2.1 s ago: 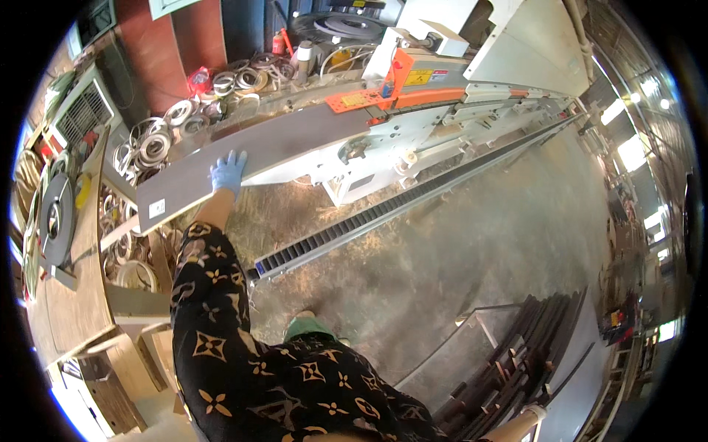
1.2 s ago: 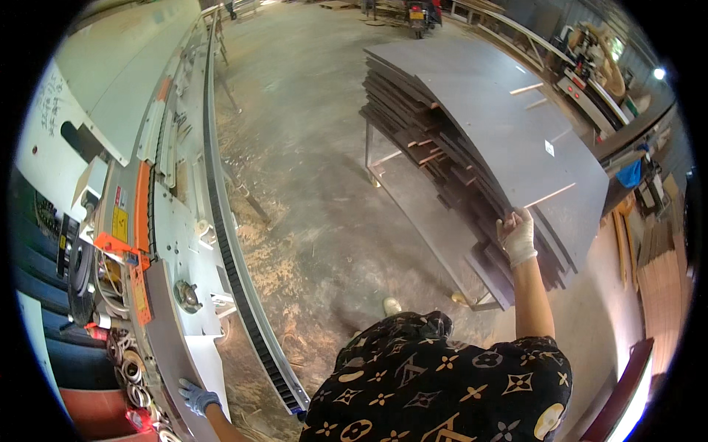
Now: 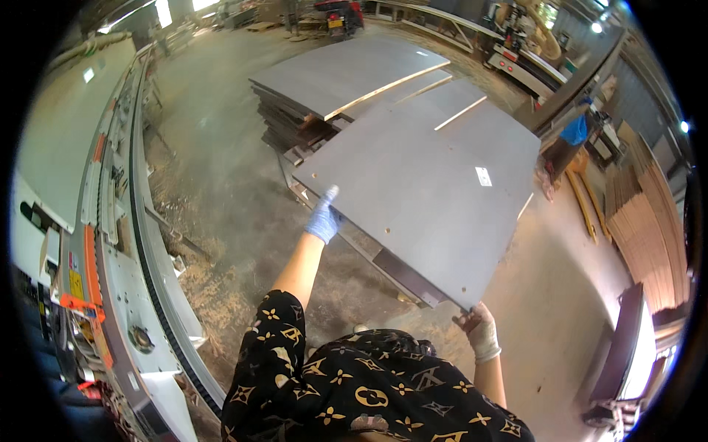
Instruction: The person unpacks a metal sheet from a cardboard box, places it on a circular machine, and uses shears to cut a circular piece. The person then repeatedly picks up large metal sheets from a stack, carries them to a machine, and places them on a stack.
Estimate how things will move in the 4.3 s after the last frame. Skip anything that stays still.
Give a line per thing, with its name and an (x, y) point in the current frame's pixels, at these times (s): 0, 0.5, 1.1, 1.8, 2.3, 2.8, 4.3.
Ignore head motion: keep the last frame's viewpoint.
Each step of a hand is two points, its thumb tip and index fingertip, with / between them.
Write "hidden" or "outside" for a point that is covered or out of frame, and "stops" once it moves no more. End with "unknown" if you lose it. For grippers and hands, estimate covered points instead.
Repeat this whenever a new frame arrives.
square gray panel with holes: (426, 188) (262, 285) (176, 382) (156, 366) (149, 354) (143, 324) (101, 212)
large rectangular gray panel: (343, 72) (343, 72) (343, 72) (343, 72) (343, 72) (343, 72) (299, 176)
left hand: (333, 191)/(339, 190) (245, 347)/(241, 332) (196, 423)/(192, 420) (172, 398)/(174, 397) (168, 395)/(172, 393) (150, 373)/(152, 360) (222, 241)/(227, 232)
right hand: (478, 301)/(471, 298) (407, 277)/(398, 269) (234, 343)/(241, 329) (218, 341)/(221, 337) (214, 367)/(212, 349) (187, 336)/(192, 327) (344, 183)/(336, 189)

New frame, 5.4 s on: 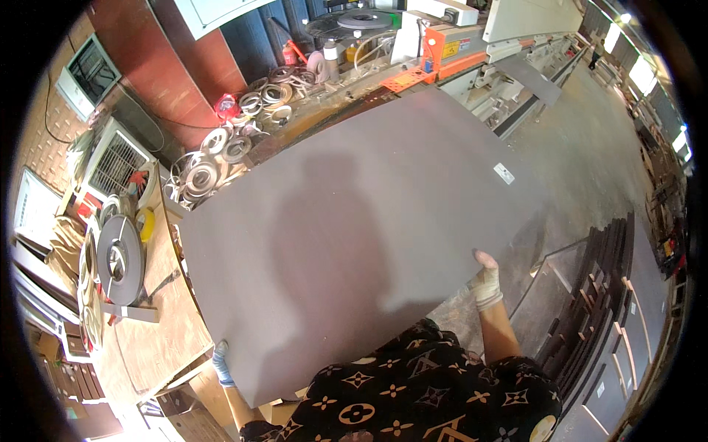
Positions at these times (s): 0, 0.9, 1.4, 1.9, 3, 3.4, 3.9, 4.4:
large rectangular gray panel: (354, 232) (347, 164) (393, 124) (423, 124) (671, 245) stops
narrow gray panel: hidden hidden hidden hidden (614, 399) (617, 393) (605, 407) (598, 401)
left hand: (220, 346)/(227, 330) (238, 315)/(248, 310) (242, 309)/(253, 303) (272, 282)/(283, 279) (413, 277)/(414, 284) (457, 302)/(460, 306) (573, 394)/(583, 383) (570, 375)/(573, 368)
right hand: (479, 254)/(470, 244) (436, 210)/(430, 213) (440, 206)/(435, 211) (463, 180)/(452, 180) (596, 393)/(600, 393) (606, 371)/(610, 372) (574, 425)/(578, 425) (546, 421)/(557, 416)

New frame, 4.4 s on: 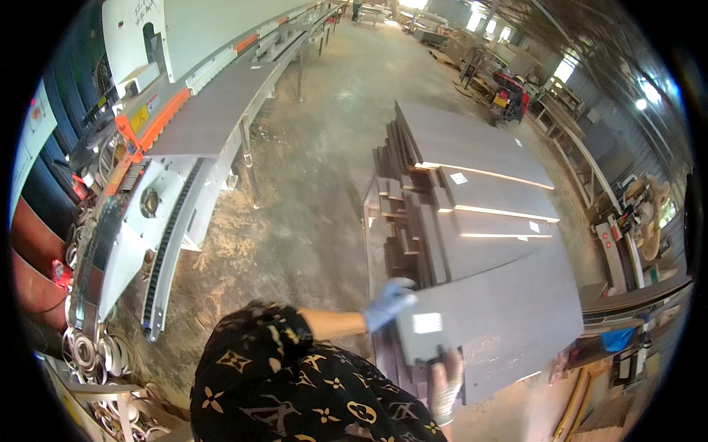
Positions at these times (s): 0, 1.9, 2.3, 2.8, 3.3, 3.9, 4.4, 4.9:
narrow gray panel: (487, 304) (91, 258) (97, 242) (101, 238) (114, 209) (116, 119) (116, 119) hidden
left hand: (417, 308)/(421, 295) (109, 328)/(92, 320) (107, 314)/(91, 307) (108, 310)/(92, 301) (112, 258)/(99, 254) (177, 273)/(191, 282) (197, 250)/(210, 261) (106, 277)/(123, 283)
right hand: (441, 362)/(454, 347) (134, 274)/(138, 274) (213, 277)/(215, 277) (221, 285)/(222, 284) (277, 286)/(277, 285) (333, 247)/(325, 243) (318, 246)/(305, 231) (263, 261)/(233, 247)

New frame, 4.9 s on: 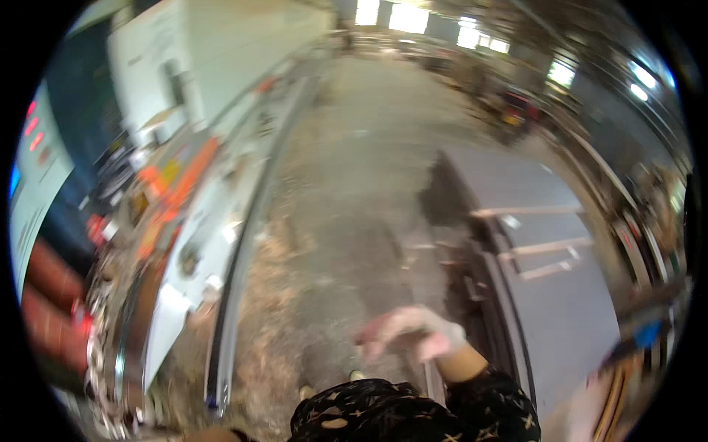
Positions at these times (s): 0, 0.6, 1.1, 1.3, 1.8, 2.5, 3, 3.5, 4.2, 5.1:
medium-width gray panel: (542, 230) (542, 230) (542, 230) (542, 230) (542, 230) (542, 230) (542, 230) (552, 235) (544, 268) (166, 322)
smartphone: hidden hidden (198, 388) outside outside hidden hidden hidden hidden hidden
left hand: (273, 435)/(289, 429) (237, 440)/(233, 390) (230, 401)/(221, 389) (283, 441)/(286, 441) outside (292, 422)/(295, 418) (299, 390)/(302, 388) (327, 378)/(327, 378) (341, 371)/(339, 373) (216, 415)/(186, 390)
right hand: (425, 360)/(381, 348) (277, 397)/(252, 389) (251, 385)/(239, 375) (293, 395)/(287, 386) (291, 438)/(286, 439) (286, 428)/(280, 429) (389, 300)/(388, 287) (522, 257)/(530, 250) (542, 311)/(534, 312) (203, 356)/(207, 357)

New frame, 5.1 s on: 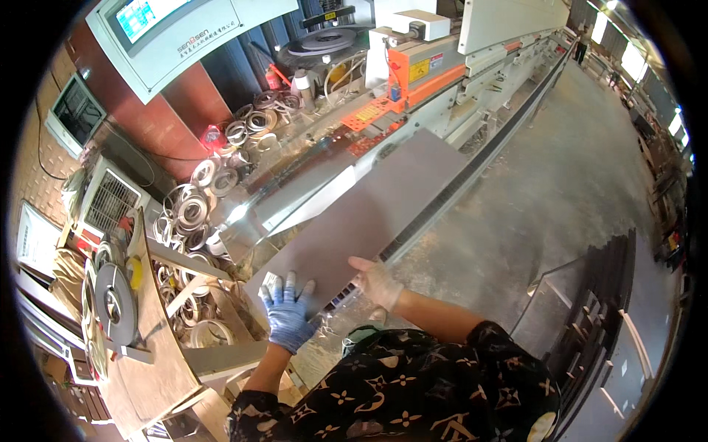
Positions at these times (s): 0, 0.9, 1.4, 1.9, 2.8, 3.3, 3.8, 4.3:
medium-width gray panel: (360, 221) (312, 165) (429, 141) (429, 141) hidden hidden hidden hidden
short gray panel strip: (622, 392) (622, 392) (622, 392) (629, 373) (510, 303) (318, 187) (303, 164) (307, 162)
left hand: (320, 322)/(309, 284) (281, 242)/(261, 221) (353, 214)/(338, 193) (488, 292)/(487, 268) (417, 305)/(425, 299) (278, 253)/(259, 231) (276, 207)/(263, 197) (277, 206)/(264, 197)
right hand: (350, 261)/(352, 264) (338, 175)/(351, 181) (562, 300)/(569, 292) (606, 380)/(614, 378) (545, 307)/(537, 291) (335, 180)/(336, 180) (373, 242)/(372, 235) (425, 276)/(419, 274)

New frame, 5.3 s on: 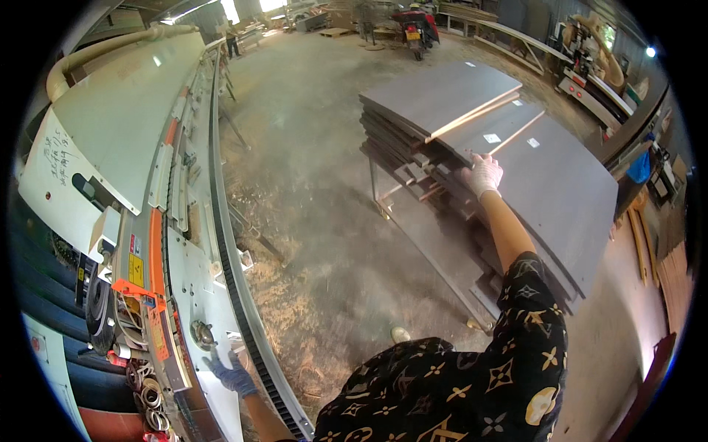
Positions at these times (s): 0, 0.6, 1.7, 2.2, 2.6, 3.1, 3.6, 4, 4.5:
long gray panel strip: (503, 129) (488, 176) (222, 416) (195, 419) (187, 425) (183, 427) (187, 420) (178, 385) (164, 316)
left hand: (228, 354)/(211, 352) (396, 278)/(399, 268) outside/(238, 437) outside (213, 435)/(198, 434) outside outside (210, 436)/outside (248, 359)/(230, 357)
right hand: (465, 173)/(472, 159) (432, 275)/(442, 255) (274, 393)/(271, 387) (307, 368)/(309, 364) (311, 368)/(314, 365) (308, 366)/(309, 364) (307, 366)/(307, 365) (349, 305)/(348, 302) (549, 224)/(559, 216)

